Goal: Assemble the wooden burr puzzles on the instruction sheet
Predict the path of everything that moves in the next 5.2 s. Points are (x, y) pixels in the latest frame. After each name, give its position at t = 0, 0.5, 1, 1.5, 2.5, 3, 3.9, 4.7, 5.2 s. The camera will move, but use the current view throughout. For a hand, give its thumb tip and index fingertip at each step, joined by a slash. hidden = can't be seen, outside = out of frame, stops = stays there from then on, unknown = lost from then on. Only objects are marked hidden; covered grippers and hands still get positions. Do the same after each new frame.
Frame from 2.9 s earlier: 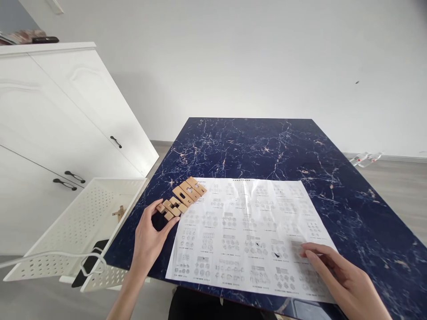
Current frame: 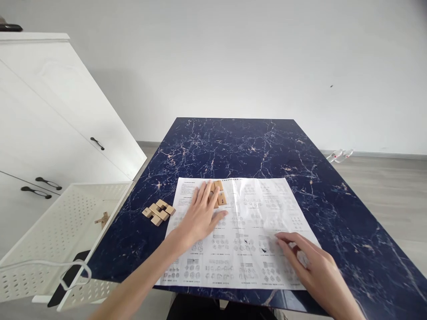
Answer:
flat wooden slat with closed slot, marked 3: (207, 195) (212, 198) (217, 202) (213, 198) (219, 177) (223, 180) (227, 181) (230, 184) (226, 180)
flat notched wooden slat, marked 1: (214, 193) (227, 205) (225, 200) stops
flat notched wooden slat, marked 2: (221, 192) (237, 201) (237, 199) (245, 201) (243, 185) (234, 187) (233, 189) (235, 192) (230, 187)
left hand: (226, 212)/(221, 185) (240, 229)/(235, 187) (227, 218)/(222, 185) (215, 206)/(218, 185) (220, 179)/(225, 180) (225, 187)/(228, 178) (225, 193)/(229, 174) (227, 198)/(233, 176) (221, 194)/(226, 173)
right hand: (279, 245)/(274, 241) (254, 228)/(249, 226) (236, 210)/(233, 188) (237, 215)/(240, 193) (247, 183)/(241, 186) (236, 188)/(234, 193) (236, 190)/(231, 198) (236, 193)/(233, 202) (234, 195)/(236, 208)

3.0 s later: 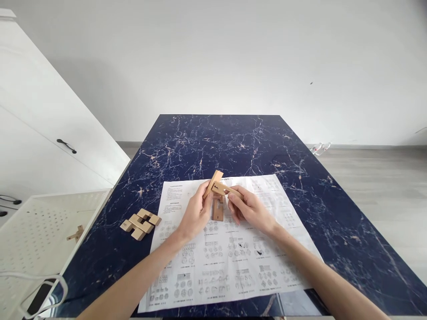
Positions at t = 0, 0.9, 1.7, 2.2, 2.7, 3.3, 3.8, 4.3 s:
flat wooden slat with closed slot, marked 3: (213, 183) (217, 185) (220, 188) (216, 184) (226, 194) (222, 195) (223, 194) (227, 191)
left hand: (216, 192)/(218, 181) (216, 199)/(219, 177) (218, 204)/(224, 179) (212, 199)/(216, 176) (218, 209)/(230, 189) (215, 204)/(217, 196) (216, 203)/(221, 196) (221, 204)/(216, 190)
right hand: (228, 192)/(226, 198) (228, 195)/(222, 203) (228, 199)/(224, 208) (225, 200)/(228, 215) (225, 201)/(233, 218) (223, 201)/(224, 214) (223, 203)/(225, 215) (231, 196)/(230, 206)

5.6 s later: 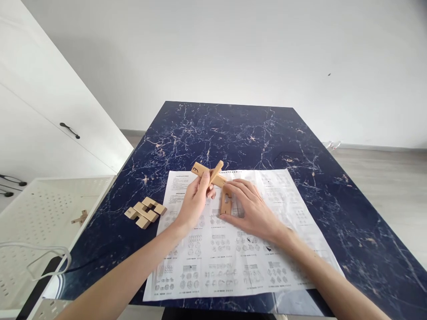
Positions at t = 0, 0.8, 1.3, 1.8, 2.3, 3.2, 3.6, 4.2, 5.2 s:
flat wooden slat with closed slot, marked 3: (207, 175) (223, 184) (221, 185) (218, 191) (221, 192) (224, 196) (224, 198) (225, 201) (279, 178)
flat notched wooden slat, marked 1: (226, 203) (248, 183) (240, 188) (228, 199) (231, 200) (231, 202) (232, 204) (230, 206) (287, 185)
flat notched wooden slat, marked 2: (215, 173) (233, 187) (239, 186) (234, 193) (236, 195) (236, 199) (237, 201) (239, 205) (291, 182)
notched wooden block, marked 3: (146, 212) (146, 212) (146, 212) (146, 212) (146, 212) (146, 212) (146, 212) (146, 212) (145, 222)
left hand: (209, 170)/(222, 175) (227, 184)/(235, 190) (228, 187)/(237, 186) (207, 178)/(229, 173) (214, 174)/(240, 179) (216, 179)/(245, 194) (220, 183)/(240, 196) (225, 189)/(237, 192) (164, 217)/(154, 197)
right hand: (221, 216)/(221, 187) (245, 200)/(250, 168) (235, 207)/(242, 173) (220, 221)/(232, 181) (221, 220)/(238, 189) (220, 223)/(238, 192) (220, 222)/(234, 185) (218, 225)/(234, 188) (274, 193)/(287, 167)

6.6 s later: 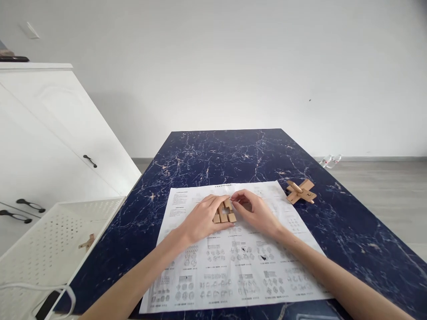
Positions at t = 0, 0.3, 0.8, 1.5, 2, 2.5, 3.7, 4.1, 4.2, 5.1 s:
notched wooden block, marked 1: (216, 216) (215, 209) (210, 206) (211, 194) (209, 189) (209, 191) (218, 190) (222, 203) (223, 206) (215, 186)
notched wooden block, marked 2: (230, 211) (229, 209) (229, 208) (237, 194) (237, 199) (235, 206) (227, 201) (224, 200) (224, 200) (239, 187)
left hand: (236, 226)/(233, 198) (232, 229)/(225, 195) (221, 226)/(219, 200) (222, 212)/(217, 186) (213, 197)/(217, 181) (211, 192)/(221, 201) (215, 193)/(223, 195) (221, 202)/(226, 198) (219, 200)/(225, 198) (212, 191)/(221, 187)
right hand: (234, 201)/(232, 201) (232, 206)/(230, 199) (229, 222)/(226, 198) (234, 207)/(238, 188) (232, 214)/(236, 195) (230, 220)/(235, 202) (231, 207)/(224, 206) (230, 209)/(221, 205) (230, 208)/(221, 205) (245, 187)/(241, 187)

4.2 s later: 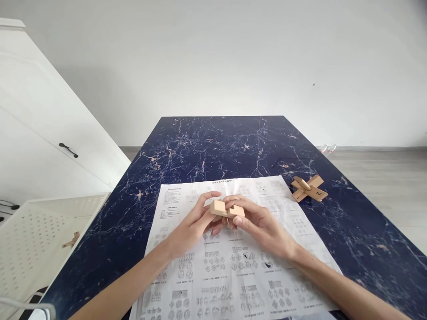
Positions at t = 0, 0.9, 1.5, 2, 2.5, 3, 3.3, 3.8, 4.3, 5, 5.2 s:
notched wooden block, marked 1: (225, 220) (216, 191) (227, 200) (227, 210) (229, 219) (228, 220) (227, 217) (226, 222) (226, 223) (228, 216) (227, 214)
notched wooden block, marked 2: (227, 210) (244, 189) (231, 206) (228, 209) (230, 210) (227, 211) (227, 209) (224, 212) (225, 213) (225, 208) (224, 207)
left hand: (219, 205)/(224, 199) (210, 193)/(220, 187) (226, 209)/(233, 201) (236, 227)/(232, 195) (236, 235)/(234, 202) (236, 237)/(235, 205) (232, 224)/(233, 204) (224, 207)/(230, 211) (225, 209)/(230, 211) (237, 229)/(232, 203) (238, 232)/(232, 203)
right hand: (233, 217)/(221, 211) (249, 188)/(243, 187) (234, 210)/(236, 205) (234, 214)/(237, 210) (233, 210)/(240, 216) (233, 207)/(240, 219) (234, 205)/(235, 214) (233, 209)/(233, 216) (234, 211)/(238, 220) (234, 205)/(237, 216) (236, 202)/(237, 214)

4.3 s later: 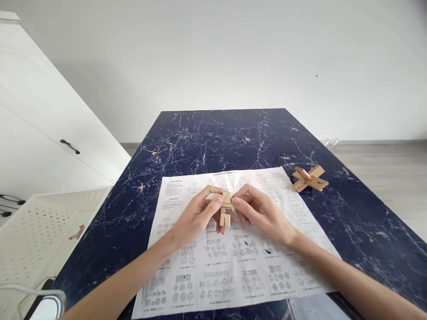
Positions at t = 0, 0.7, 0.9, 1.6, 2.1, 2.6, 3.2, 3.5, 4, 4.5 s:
notched wooden block, marked 1: (225, 211) (227, 205) (227, 203) (205, 181) (206, 182) (207, 183) (210, 185) (210, 185) (212, 187) (220, 196)
notched wooden block, marked 3: (222, 204) (222, 204) (222, 204) (222, 204) (222, 204) (234, 184) (241, 184) (241, 189) (237, 191) (237, 196)
notched wooden block, marked 2: (225, 202) (225, 197) (223, 197) (204, 176) (204, 176) (205, 177) (208, 179) (209, 179) (211, 180) (219, 188)
left hand: (225, 197)/(230, 200) (236, 216)/(231, 192) (238, 219)/(232, 193) (217, 186)/(207, 172) (218, 190)/(206, 172) (219, 191)/(206, 171) (222, 195)/(209, 172) (223, 197)/(209, 173) (224, 197)/(211, 174) (231, 211)/(219, 179)
right hand: (233, 199)/(237, 208) (234, 193)/(237, 205) (235, 191)/(236, 203) (223, 215)/(220, 200) (223, 217)/(211, 196) (241, 185)/(229, 176) (250, 178)/(232, 184) (249, 172)/(230, 184) (236, 197)/(228, 179) (240, 202)/(220, 193)

